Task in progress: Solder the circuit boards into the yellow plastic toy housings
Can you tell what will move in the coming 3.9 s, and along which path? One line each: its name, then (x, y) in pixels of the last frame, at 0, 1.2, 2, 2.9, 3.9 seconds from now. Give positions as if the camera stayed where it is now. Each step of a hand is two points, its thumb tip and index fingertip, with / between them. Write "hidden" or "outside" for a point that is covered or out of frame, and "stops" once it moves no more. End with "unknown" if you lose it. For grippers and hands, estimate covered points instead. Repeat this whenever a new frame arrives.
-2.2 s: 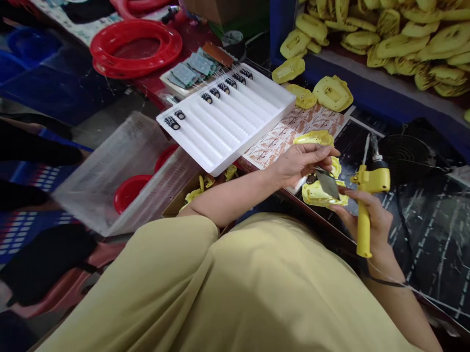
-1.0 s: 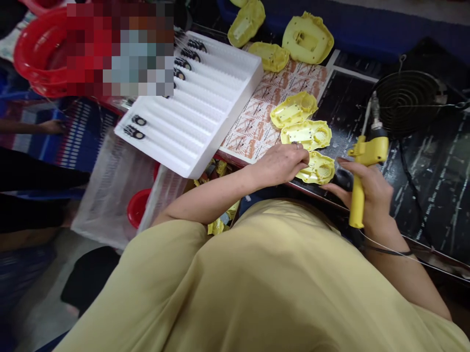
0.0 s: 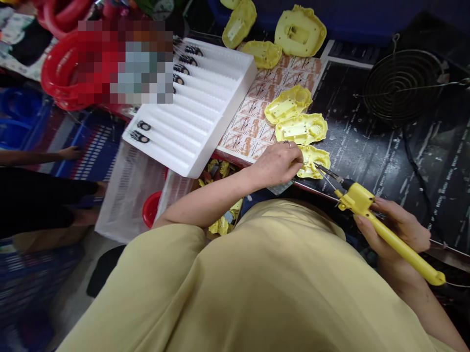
yellow soldering gun: (360, 201) (364, 203) (345, 200) hidden (371, 191)
green and brown circuit board: (281, 187) (279, 187) (279, 187) (280, 186) (287, 180)
left hand: (298, 162)/(297, 166) (295, 162)/(296, 166) (295, 161)/(297, 164) (296, 161)/(297, 165) (301, 155)/(298, 153)
right hand: (351, 212)/(371, 201) (350, 212)/(363, 206) (335, 212)/(350, 217) unknown

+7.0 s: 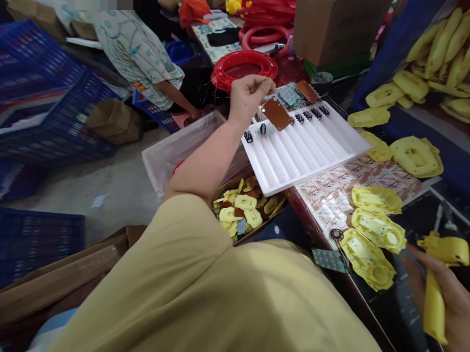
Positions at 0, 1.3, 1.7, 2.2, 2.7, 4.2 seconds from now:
yellow soldering gun: (442, 254) (453, 322) (421, 301) (447, 319) (450, 321) (427, 312)
yellow plastic toy housing: (378, 230) (386, 244) (387, 245) (384, 243) (390, 243) (392, 243)
green and brown circuit board: (277, 113) (345, 216) hidden hidden hidden hidden
left hand: (270, 83)/(273, 88) (372, 227)/(374, 232) (372, 226)/(373, 231) (371, 226)/(373, 231) (371, 229)/(372, 232) (372, 228)/(368, 230)
right hand: (396, 260)/(400, 245) (435, 326)/outside (407, 306)/(420, 320) (429, 322)/(451, 338) (425, 324)/outside (414, 317)/(435, 327)

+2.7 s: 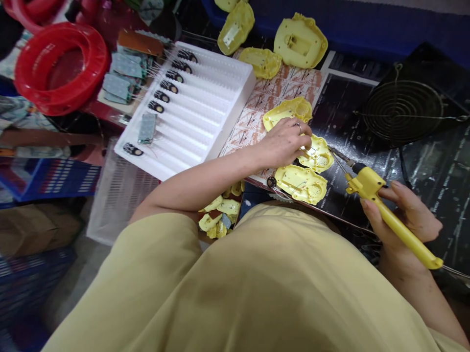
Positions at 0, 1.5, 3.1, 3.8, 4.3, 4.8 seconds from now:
yellow soldering gun: (368, 185) (355, 188) hidden hidden hidden hidden
yellow plastic toy housing: (315, 154) (316, 153) (308, 162) stops
yellow plastic toy housing: (288, 112) (288, 112) (311, 126) (301, 125) stops
green and brown circuit board: (147, 127) (147, 127) (147, 127) (147, 118) (150, 120) (114, 111)
left hand: (302, 150)/(306, 152) (303, 149)/(303, 153) (307, 123)/(320, 114) (149, 152)/(162, 135) (151, 146)/(159, 145) (54, 83)/(76, 96)
right hand: (358, 197)/(393, 181) (349, 199)/(362, 196) unknown

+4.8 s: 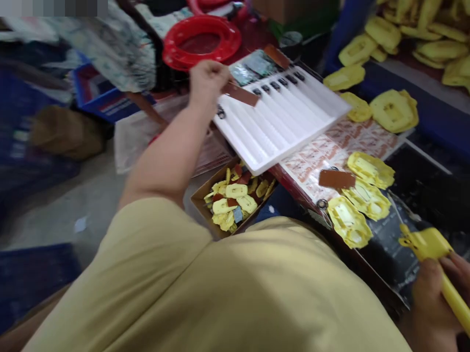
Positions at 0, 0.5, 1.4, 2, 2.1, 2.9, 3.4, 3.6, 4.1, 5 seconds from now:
yellow soldering gun: hidden (430, 241) (398, 161) (465, 228) (465, 236) (416, 219) (433, 230) (426, 232) (410, 227) (406, 224)
yellow plastic toy housing: (371, 169) (371, 169) (367, 168) (376, 187) stops
green and brown circuit board: (242, 94) (188, 72) (304, 151) (332, 178) stops
left hand: (242, 67)/(226, 74) (199, 48)/(206, 44) (349, 139)/(334, 136) (365, 175)/(370, 179) (363, 174)/(367, 178) (364, 174)/(366, 177) (364, 174)/(366, 178) (369, 173)/(373, 175) (362, 178)/(362, 181) (362, 177)/(363, 181)

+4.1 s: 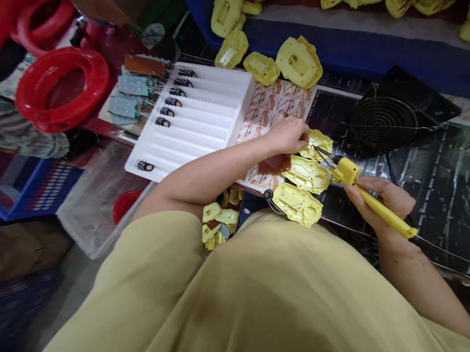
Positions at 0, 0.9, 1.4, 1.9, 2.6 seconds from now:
yellow soldering gun: (347, 173) (342, 172) (359, 173) (374, 177) (379, 178)
yellow plastic toy housing: (315, 145) (315, 145) (315, 145) (309, 143) (288, 156)
green and brown circuit board: (274, 167) (274, 167) (274, 167) (280, 165) (279, 192)
left hand: (299, 143)/(304, 145) (300, 142)/(305, 145) (301, 143)/(306, 145) (279, 172)/(293, 138) (273, 197)/(289, 176)
right hand: (339, 186)/(350, 186) (335, 187)/(347, 190) (349, 185)/(366, 174) (364, 188)/(386, 176) (371, 192)/(390, 182)

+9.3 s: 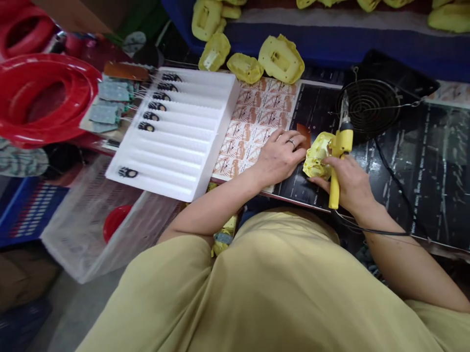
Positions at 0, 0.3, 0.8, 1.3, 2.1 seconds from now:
yellow soldering gun: (342, 146) (343, 141) (343, 149) (340, 142) (323, 149)
yellow plastic toy housing: (318, 156) (317, 155) (304, 164) (300, 157) (302, 157)
green and brown circuit board: (303, 135) (305, 135) (288, 158) (275, 158) hidden
left hand: (302, 155)/(302, 154) (286, 151)/(306, 144) (283, 160)/(289, 161) (274, 157)/(283, 150) (287, 169)/(288, 173)
right hand: (313, 175)/(318, 162) (321, 167)/(318, 157) (308, 181)/(314, 166) (312, 170)/(314, 160) (308, 179)/(302, 168)

